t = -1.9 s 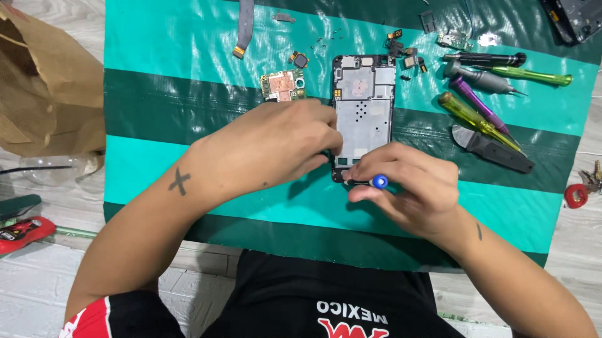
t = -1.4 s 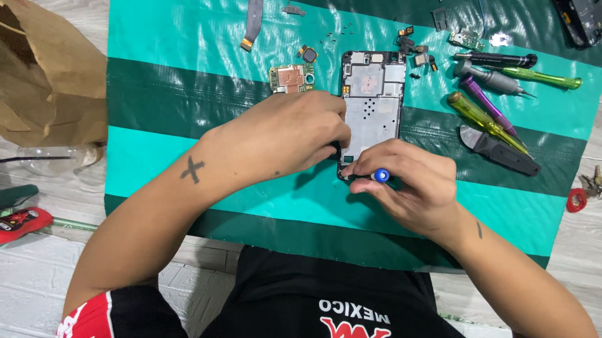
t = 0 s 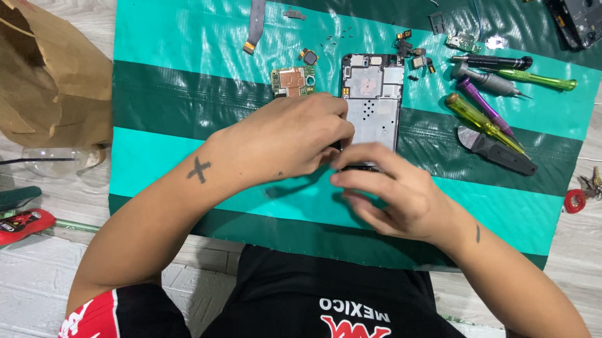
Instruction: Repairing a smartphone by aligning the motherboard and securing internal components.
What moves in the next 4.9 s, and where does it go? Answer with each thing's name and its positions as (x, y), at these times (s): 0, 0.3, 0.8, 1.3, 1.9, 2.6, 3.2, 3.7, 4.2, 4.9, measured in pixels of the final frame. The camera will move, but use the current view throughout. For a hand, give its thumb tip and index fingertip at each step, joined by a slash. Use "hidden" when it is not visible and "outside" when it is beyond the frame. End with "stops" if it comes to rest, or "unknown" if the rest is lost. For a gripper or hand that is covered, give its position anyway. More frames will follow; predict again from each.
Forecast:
black screwdriver with blue cap: (359, 168) (357, 171) (353, 177) hidden hidden (362, 192) hidden hidden hidden hidden
left hand: (325, 148)/(325, 150) (323, 147)/(325, 145) (320, 156)/(326, 146) (330, 179)/(339, 177) (333, 183)/(323, 172) (329, 176)/(331, 170) (328, 177)/(329, 164) (324, 180)/(327, 173) (324, 173)/(327, 177) (329, 165)/(328, 178)
right hand: (347, 196)/(337, 178) (356, 182)/(341, 172) (362, 195)/(346, 189) (346, 199)/(344, 189) (370, 200)/(343, 197) (360, 202)/(336, 199) (398, 159)/(385, 148) (410, 157)/(385, 162) (363, 177)/(369, 169) (361, 181)/(371, 173)

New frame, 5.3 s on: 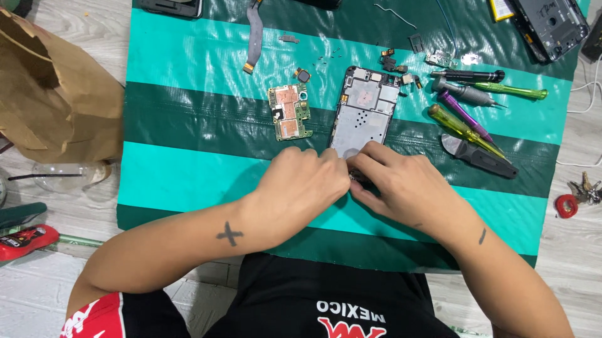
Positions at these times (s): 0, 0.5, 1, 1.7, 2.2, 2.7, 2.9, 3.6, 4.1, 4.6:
left hand: (326, 169)/(323, 183) (317, 173)/(323, 171) (314, 167)/(338, 169) (322, 166)/(348, 168) (328, 174)/(345, 171) (342, 171)/(347, 170) (341, 173)/(347, 170) (339, 170)/(352, 164) (336, 174)/(346, 164) (343, 171)/(345, 165)

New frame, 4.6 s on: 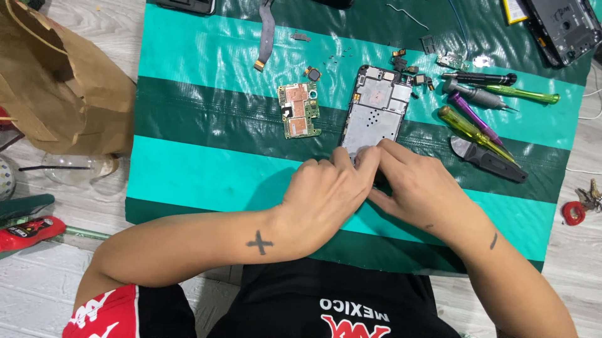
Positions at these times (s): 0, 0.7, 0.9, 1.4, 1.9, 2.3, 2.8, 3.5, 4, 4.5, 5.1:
black screwdriver with blue cap: hidden hidden hidden hidden (424, 160) (379, 180) (364, 174) hidden hidden hidden hidden
left hand: (352, 169)/(354, 164) (319, 167)/(329, 171) (323, 170)/(328, 182) (340, 170)/(337, 181) (310, 162)/(314, 158) (326, 174)/(336, 163) (327, 171)/(325, 163) (319, 170)/(324, 170) (319, 168)/(323, 171) (333, 151)/(336, 147) (314, 34)/(311, 37)
right hand: (365, 187)/(381, 180) (362, 183)/(360, 165) (362, 183)/(362, 165) (362, 184)/(363, 167) (414, 156)/(395, 141) (359, 198)/(363, 165) (341, 180)/(341, 168) (342, 182)/(329, 179) (348, 177)/(329, 179) (380, 163)/(367, 151) (373, 168)/(356, 146)

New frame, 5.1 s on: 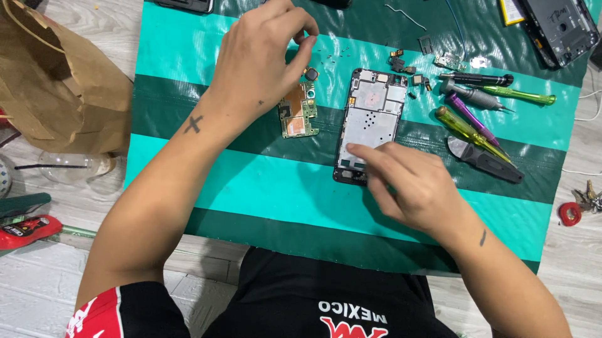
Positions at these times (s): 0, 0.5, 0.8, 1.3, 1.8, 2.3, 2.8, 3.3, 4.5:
black screwdriver with blue cap: hidden hidden hidden hidden (441, 181) (396, 201) (386, 213) (381, 206) (402, 211)
left hand: (312, 35)/(309, 38) (349, 187)/(345, 161) (346, 184)/(346, 167) (343, 177)/(347, 164) (340, 195)/(343, 167) (339, 190)/(342, 171) (342, 188)/(342, 172) (341, 192)/(342, 170) (346, 195)/(348, 177)
right hand: (370, 169)/(353, 147) (374, 177)/(374, 160) (367, 191)/(378, 171) (366, 190)/(375, 169) (436, 170)/(440, 165) (395, 208)/(384, 193) (383, 210)/(376, 190) (386, 207)/(374, 191) (395, 207)/(382, 195)

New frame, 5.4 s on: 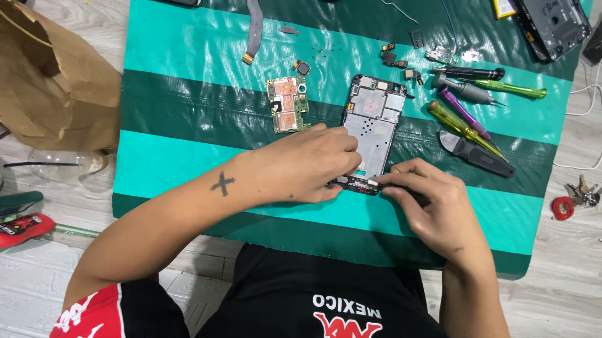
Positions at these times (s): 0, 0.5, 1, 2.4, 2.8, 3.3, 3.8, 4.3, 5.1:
smartphone frame with metal plate: (368, 134) (369, 133) (369, 133) (408, 180) (408, 182) (399, 177) (402, 117) (343, 52) (389, 94)
black screwdriver with blue cap: (400, 190) (407, 192) (387, 214) (555, 134) (499, 164) (476, 123) (439, 211) (434, 182) (427, 130)
left hand: (339, 191)/(336, 172) (337, 188)/(337, 172) (334, 188)/(341, 173) (382, 190)/(398, 180) (390, 187)/(402, 164) (391, 166)/(399, 140) (369, 141)/(404, 125) (352, 147)/(379, 71) (381, 192)/(414, 107)
right hand: (386, 188)/(375, 181) (387, 190)/(375, 185) (379, 211)/(374, 199) (536, 164)/(499, 171) (413, 187)/(432, 174) (413, 151)/(428, 147) (390, 195)/(395, 204) (396, 151)/(408, 153) (370, 204)/(378, 203)

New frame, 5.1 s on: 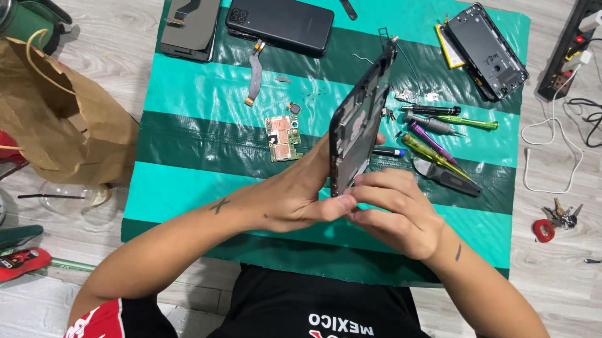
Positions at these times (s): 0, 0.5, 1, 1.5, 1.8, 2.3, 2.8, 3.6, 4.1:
smartphone frame with metal plate: (357, 127) (370, 123) (364, 119) (361, 116) (362, 117) (354, 112) (335, 140) (337, 151) (336, 151)
black screwdriver with blue cap: (386, 151) (386, 151) (386, 151) (386, 151) (386, 151) (386, 151) (423, 110) (333, 172) (318, 174)
left hand: (355, 199)/(376, 135) (359, 201)/(372, 121) (356, 185)/(358, 107) (340, 160)/(345, 98) (337, 156)/(348, 100) (329, 145)/(327, 131) (315, 162)/(320, 127) (314, 171)/(325, 136) (312, 172)/(320, 142)
right hand: (350, 214)/(356, 211) (364, 219)/(359, 215) (362, 208)/(360, 210) (349, 203)/(381, 203) (350, 203)/(382, 206) (388, 170)/(408, 171) (425, 138)/(422, 124) (323, 187)/(325, 181) (314, 188)/(316, 182)

